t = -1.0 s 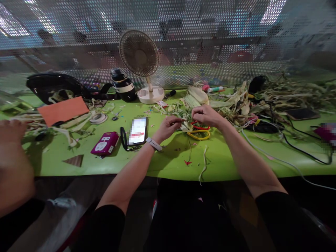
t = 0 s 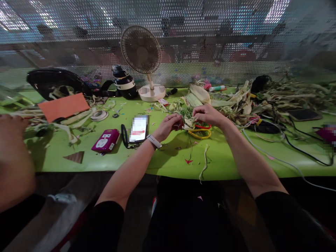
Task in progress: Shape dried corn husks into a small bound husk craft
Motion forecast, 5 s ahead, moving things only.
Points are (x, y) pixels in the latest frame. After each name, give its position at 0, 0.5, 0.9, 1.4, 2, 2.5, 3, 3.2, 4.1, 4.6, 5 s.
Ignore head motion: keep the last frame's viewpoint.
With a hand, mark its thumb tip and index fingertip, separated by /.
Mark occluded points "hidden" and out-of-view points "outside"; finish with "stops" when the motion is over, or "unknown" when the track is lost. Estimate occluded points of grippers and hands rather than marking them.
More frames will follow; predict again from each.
left hand: (182, 117)/(178, 123) (182, 111)/(185, 126) (187, 117)/(181, 126) (178, 111)/(177, 117) (180, 111)/(177, 120) (183, 115)/(178, 120) (182, 115)/(180, 118) (181, 114)/(180, 118) (182, 118)/(181, 116) (184, 118)/(181, 116) (177, 117)/(176, 115)
right hand: (195, 118)/(196, 120) (194, 118)/(195, 121) (197, 118)/(198, 120) (194, 114)/(194, 115) (191, 114)/(191, 116) (193, 119)/(192, 119) (186, 111)/(189, 117) (182, 116)/(189, 123) (184, 118)/(187, 119) stops

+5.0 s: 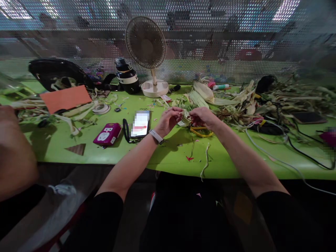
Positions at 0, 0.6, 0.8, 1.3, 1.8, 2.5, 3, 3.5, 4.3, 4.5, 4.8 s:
left hand: (180, 114)/(179, 112) (180, 112)/(182, 111) (184, 118)/(185, 116) (179, 123)/(184, 116) (186, 121)/(186, 118) (187, 127)/(188, 126) (188, 121)/(185, 120) (188, 123)/(184, 123) (186, 122)/(184, 119) stops
right hand: (188, 114)/(190, 116) (190, 116)/(189, 115) (191, 115)/(191, 115) (193, 124)/(193, 123) (191, 121)/(195, 122) (189, 121)/(193, 122) (191, 134)/(193, 134) (193, 130)/(194, 129) (192, 125)/(194, 124) (191, 130)/(191, 129) (188, 136)/(191, 136)

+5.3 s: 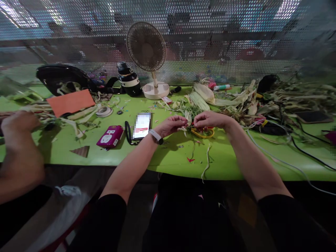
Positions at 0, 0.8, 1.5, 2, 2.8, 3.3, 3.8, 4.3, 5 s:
left hand: (187, 123)/(185, 121) (189, 126)/(187, 125) (191, 131)/(189, 130) (187, 125)/(187, 123) (189, 127)/(186, 122) (188, 126)/(186, 124) (188, 126)/(187, 125) (189, 128)/(187, 125) (186, 127)/(186, 123)
right hand: (194, 129)/(197, 129) (192, 126)/(196, 127) (188, 124)/(191, 126) (190, 126)/(193, 128) (190, 126)/(193, 128) (190, 125)/(193, 127) (189, 126)/(193, 127) (190, 126)/(194, 127) (192, 125)/(193, 127)

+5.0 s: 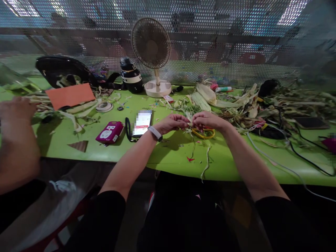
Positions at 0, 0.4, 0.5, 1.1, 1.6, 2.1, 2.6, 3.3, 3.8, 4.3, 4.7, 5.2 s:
small pale green corn husk bundle: (190, 120) (188, 120) (188, 120) (189, 118) (188, 118) (186, 117) (186, 116) (188, 116) (187, 116) (185, 115) (185, 119) (184, 118)
left hand: (188, 127)/(188, 122) (186, 126)/(187, 121) (186, 125)/(186, 120) (187, 124)/(185, 119) (184, 120)/(188, 118) (184, 117)/(187, 111) (184, 117)/(187, 111) (184, 115)/(185, 114) (182, 109)/(181, 115) unknown
right hand: (193, 125)/(194, 127) (191, 129)/(191, 129) (190, 129)/(191, 129) (191, 125)/(193, 126) (189, 119)/(185, 118) (188, 117)/(188, 115) (188, 116)/(188, 116) (196, 115)/(196, 115) (192, 109)/(195, 110) (193, 112)/(194, 112) (190, 116)/(189, 115) (191, 115)/(191, 115)

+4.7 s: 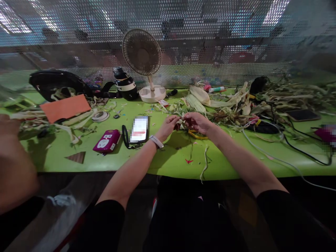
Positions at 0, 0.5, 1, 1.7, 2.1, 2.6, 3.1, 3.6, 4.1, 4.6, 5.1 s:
small pale green corn husk bundle: (181, 122) (180, 121) (180, 120) (178, 119) (180, 124) (180, 123) (174, 108) (183, 122) (182, 113) (187, 134) (181, 126)
left hand: (182, 114)/(178, 124) (177, 110)/(177, 124) (176, 116)/(174, 124) (173, 114)/(169, 117) (177, 117)/(174, 119) (176, 115)/(173, 120) (180, 112)/(181, 115) (185, 130)/(184, 130) (172, 112)/(166, 114) (179, 125)/(177, 116) (180, 114)/(178, 113)
right hand: (185, 118)/(185, 118) (186, 118)/(186, 118) (188, 116)/(187, 116) (186, 116)/(186, 115) (184, 118)/(185, 117) (186, 119)/(187, 118) (179, 141)/(175, 140) (185, 130)/(184, 127) (196, 120)/(195, 121) (182, 132)/(183, 133) (178, 116)/(182, 120)

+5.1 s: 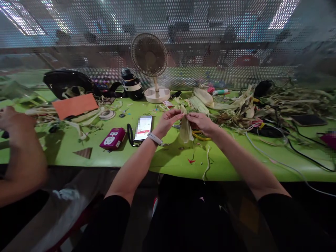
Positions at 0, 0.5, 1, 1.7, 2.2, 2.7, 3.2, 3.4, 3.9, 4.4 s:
small pale green corn husk bundle: (185, 126) (184, 125) (183, 129) (182, 127) (181, 127) (185, 126) (177, 125) (179, 125) (182, 122) (177, 124)
left hand: (184, 115)/(182, 113) (187, 116)/(175, 118) (183, 111)/(177, 117) (182, 115)/(179, 117) (182, 114)/(177, 116) (181, 114)/(178, 113) (179, 110)/(174, 116) (180, 109)/(175, 116) (179, 110)/(176, 113) (178, 109)/(175, 110)
right hand: (182, 117)/(185, 120) (185, 122)/(186, 121) (183, 124)/(183, 119) (183, 124)/(183, 117) (185, 124)/(186, 124) (186, 121)/(187, 122) (181, 120)/(185, 120) (178, 126)/(184, 124) (186, 118)/(186, 118) (188, 114)/(188, 116)

